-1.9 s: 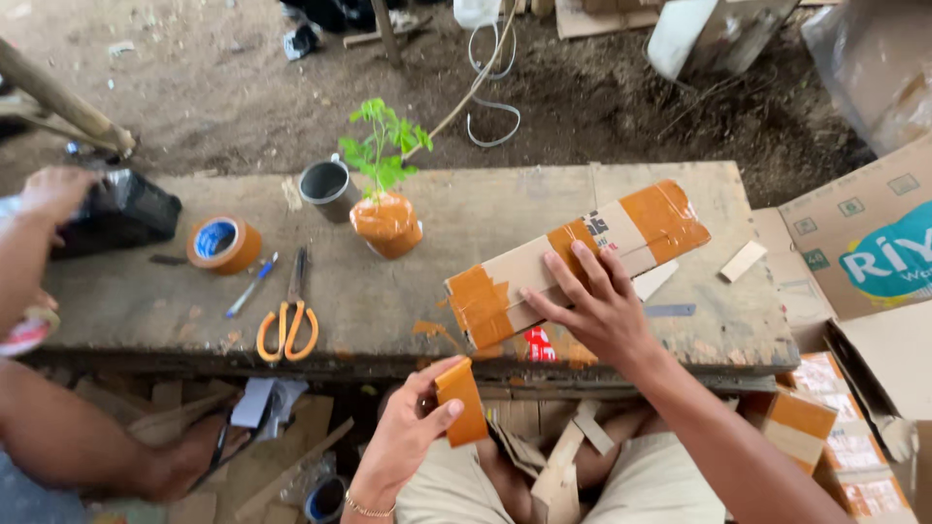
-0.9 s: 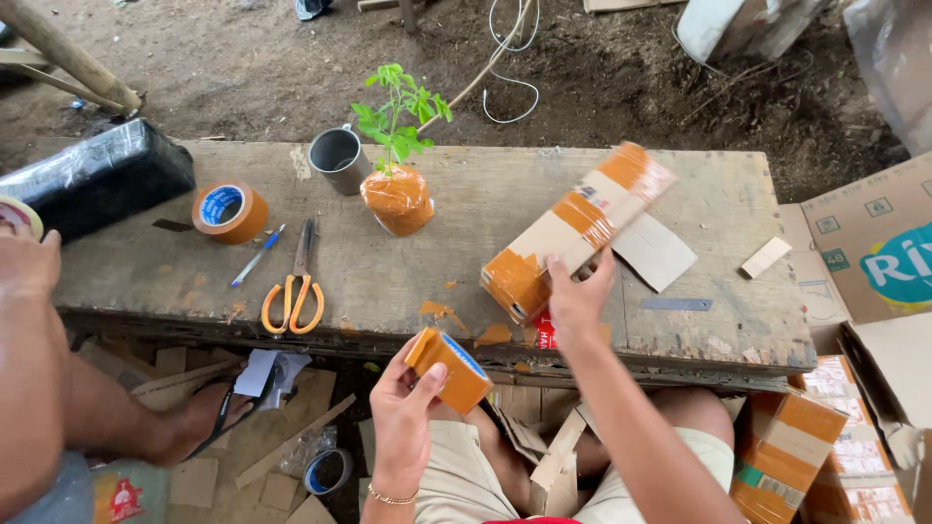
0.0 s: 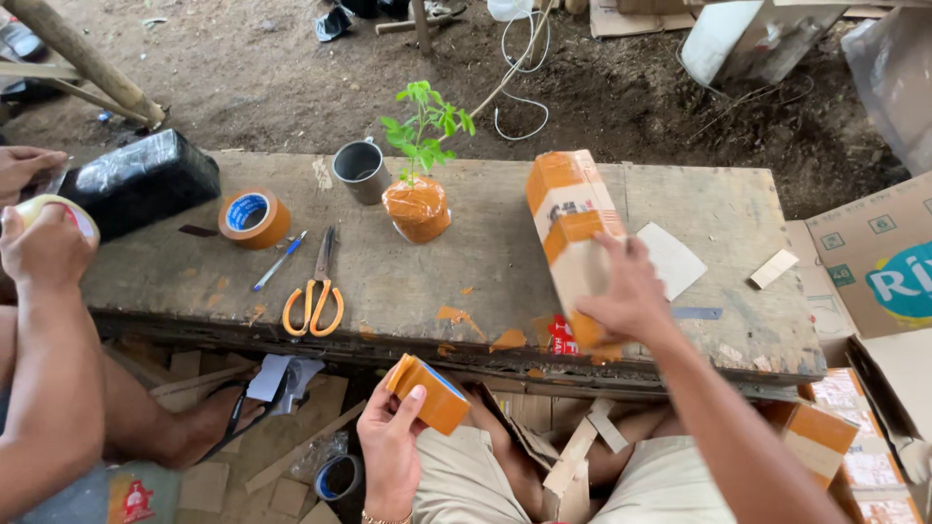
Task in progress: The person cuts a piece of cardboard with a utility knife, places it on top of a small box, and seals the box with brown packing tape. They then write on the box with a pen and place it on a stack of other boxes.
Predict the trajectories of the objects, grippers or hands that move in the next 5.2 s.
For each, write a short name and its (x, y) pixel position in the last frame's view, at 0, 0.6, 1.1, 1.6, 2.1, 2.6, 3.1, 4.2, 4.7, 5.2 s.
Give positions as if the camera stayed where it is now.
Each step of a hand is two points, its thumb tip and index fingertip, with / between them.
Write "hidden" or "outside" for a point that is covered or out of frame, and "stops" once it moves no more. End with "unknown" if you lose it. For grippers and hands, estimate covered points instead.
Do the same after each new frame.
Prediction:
long cardboard box with orange-brown tape bands: (582, 250) (493, 272) (490, 285) stops
roll of orange-brown packing tape: (428, 394) (482, 413) (595, 343) (597, 354) (604, 352) (629, 324) (606, 343) (603, 335) (606, 326) (603, 333)
left hand: (415, 392)/(405, 364) (481, 411)/(471, 376) (593, 327)/(592, 301) (590, 288)/(587, 285) (602, 286)/(582, 291) (610, 267)/(602, 271) (632, 219)/(576, 254) (638, 212)/(580, 216) (626, 215)/(577, 222) (623, 204)/(577, 211)
right hand: (582, 310)/(602, 233) (546, 307)/(503, 297) (584, 389)/(591, 346) (590, 395)/(600, 363) (593, 397)/(607, 332) (612, 369)/(616, 340) (594, 357)/(599, 350) (592, 336)/(596, 321) (598, 320)/(603, 312) (592, 328)/(599, 320)

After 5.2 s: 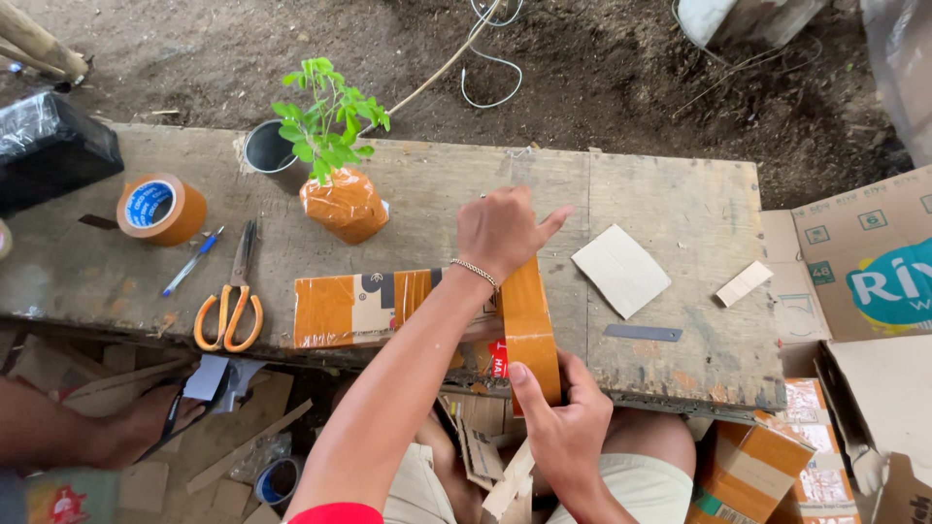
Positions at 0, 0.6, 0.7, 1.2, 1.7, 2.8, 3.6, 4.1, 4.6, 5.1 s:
long cardboard box with orange-brown tape bands: (415, 304) (415, 304) (415, 304) (415, 304) (415, 304) (415, 304) (416, 304) (416, 327) (425, 317) (424, 312)
roll of orange-brown packing tape: (534, 371) (539, 370) (538, 370) (539, 365) (539, 363) (539, 359) (535, 355) (552, 359) (540, 276) (543, 359)
left hand: (572, 213)/(522, 216) (570, 216)/(523, 223) (570, 215)/(522, 226) (560, 220)/(508, 241) (558, 251)/(512, 245) (528, 228)/(531, 262) (487, 310)/(480, 240) (480, 370)/(481, 277) (497, 364)/(495, 278) (510, 356)/(490, 268)
right hand: (520, 367)/(533, 353) (524, 361)/(535, 349) (525, 361)/(537, 347) (526, 362)/(538, 346) (525, 363)/(537, 349) (528, 358)/(546, 345) (525, 356)/(530, 346) (554, 337)/(544, 332) (540, 227)/(527, 259) (562, 306)/(539, 325)

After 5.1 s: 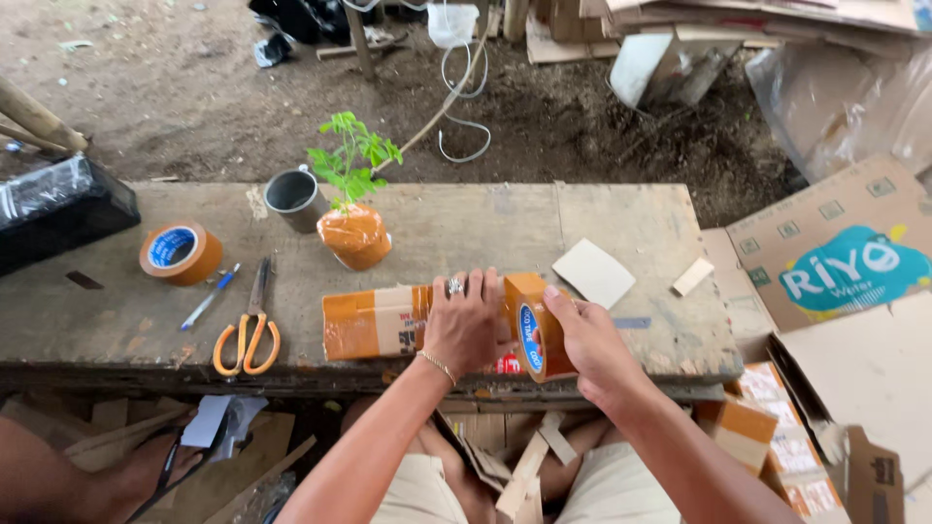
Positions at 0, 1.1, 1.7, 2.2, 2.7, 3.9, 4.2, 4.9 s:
long cardboard box with orange-brown tape bands: (434, 319) (433, 326) (433, 309) (433, 303) (431, 302) (428, 320) (428, 320) (428, 340)
roll of orange-brown packing tape: (543, 338) (536, 367) (532, 279) (538, 327) (533, 369) (533, 333) (534, 387) (531, 346)
left hand: (512, 349)/(490, 271) (493, 348)/(484, 281) (504, 355)/(490, 272) (499, 332)/(482, 270) (502, 333)/(482, 270) (497, 357)/(489, 273) (495, 360)/(483, 274) (493, 341)/(483, 294)
right hand: (554, 291)/(536, 312) (542, 330)/(526, 350) (529, 229)/(516, 258) (547, 290)/(529, 307) (540, 342)/(525, 348) (554, 306)/(532, 320) (545, 361)/(527, 369) (543, 332)/(529, 327)

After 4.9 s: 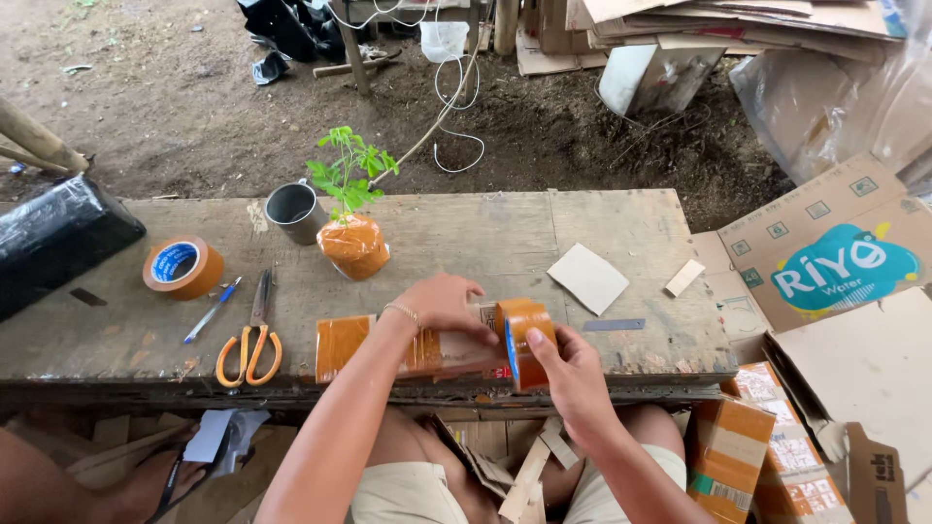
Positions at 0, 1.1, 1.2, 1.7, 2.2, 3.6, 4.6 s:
long cardboard box with orange-brown tape bands: (427, 345) (429, 341) (431, 353) (431, 334) (437, 323) stops
roll of orange-brown packing tape: (527, 346) (531, 407) (538, 392) (540, 398) (515, 407) (518, 448) (517, 447)
flat grey utility knife blade: (613, 325) (613, 325) (613, 325) (613, 325) (613, 325) (581, 335) (617, 337)
left hand: (491, 343)/(480, 299) (496, 368)/(485, 300) (495, 356)/(490, 310) (494, 372)/(488, 288) (483, 362)/(503, 282) (526, 398)/(534, 403) (526, 398)/(536, 400)
right hand: (538, 332)/(525, 328) (545, 387)/(527, 390) (547, 369)/(530, 376) (546, 380)/(534, 379) (524, 401)/(513, 406) (601, 357)/(603, 339) (523, 337)/(538, 283)

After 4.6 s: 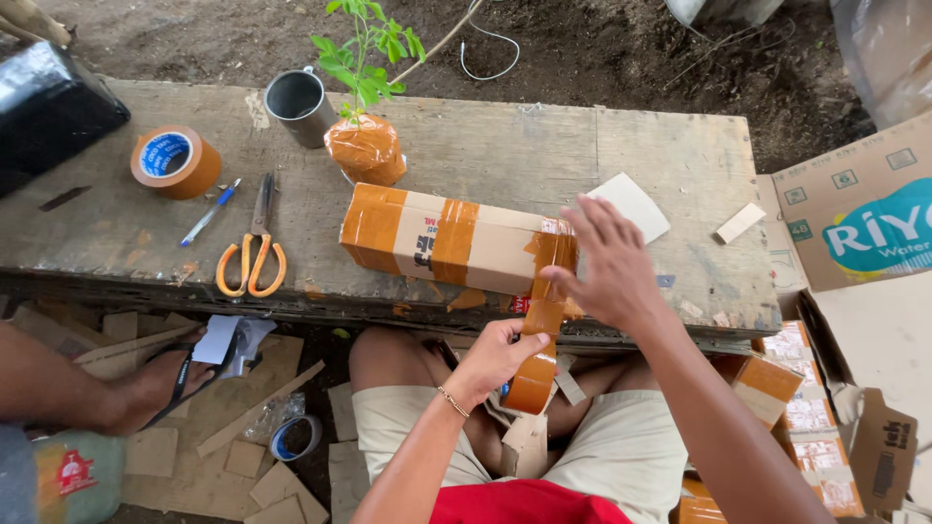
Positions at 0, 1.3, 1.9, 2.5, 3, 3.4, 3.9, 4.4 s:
long cardboard box with orange-brown tape bands: (459, 243) (619, 318) (543, 242) (558, 254) (555, 238) (537, 228) (514, 202) (510, 194)
roll of orange-brown packing tape: (529, 381) (389, 211) stops
left hand: (546, 336)/(556, 338) (464, 230)/(424, 181) (511, 225)/(507, 212) (488, 235)/(531, 223) (553, 227)/(555, 222) (560, 256)/(510, 236) (417, 223)/(420, 213) (220, 227)/(197, 210)
right hand: (550, 271)/(575, 212) (673, 375)/(624, 342) (664, 300)/(648, 240) (681, 270)/(627, 237) (679, 301)/(636, 265) (597, 336)/(621, 279) (541, 245)/(539, 225) (492, 289)/(535, 235)

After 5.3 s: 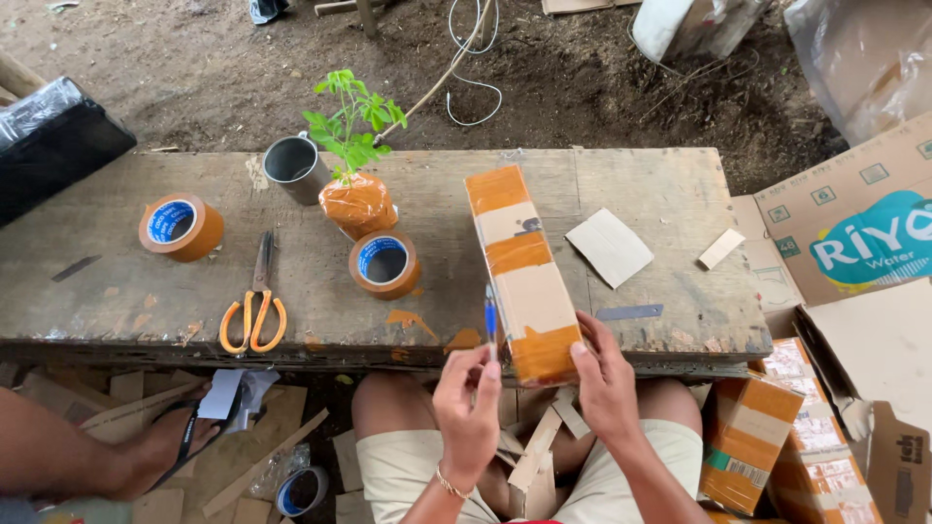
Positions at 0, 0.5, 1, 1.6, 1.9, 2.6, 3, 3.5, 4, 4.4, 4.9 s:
long cardboard box with orange-brown tape bands: (523, 274) (498, 269) (509, 270) (521, 248) (492, 267) (505, 239) (513, 242) stops
blue and white ballpoint pen: (491, 323) (547, 344) (603, 335) (607, 317) (577, 317) (566, 300) (580, 327) (569, 318) (568, 328) (567, 331) (575, 334)
left hand: (495, 366)/(495, 351) (537, 375)/(530, 367) (486, 289)/(476, 291) (500, 271)/(485, 245) (493, 282)/(444, 265) (472, 258)/(464, 233) (471, 244)/(474, 233) (511, 200)/(498, 191) stops
right hand: (574, 344)/(577, 315) (548, 343)/(548, 319) (584, 289)/(574, 280) (585, 288)/(590, 278) (559, 289)/(561, 276) (539, 279)/(532, 271) (545, 306)/(539, 309) (537, 291)/(532, 293) (536, 296)/(533, 297) stops

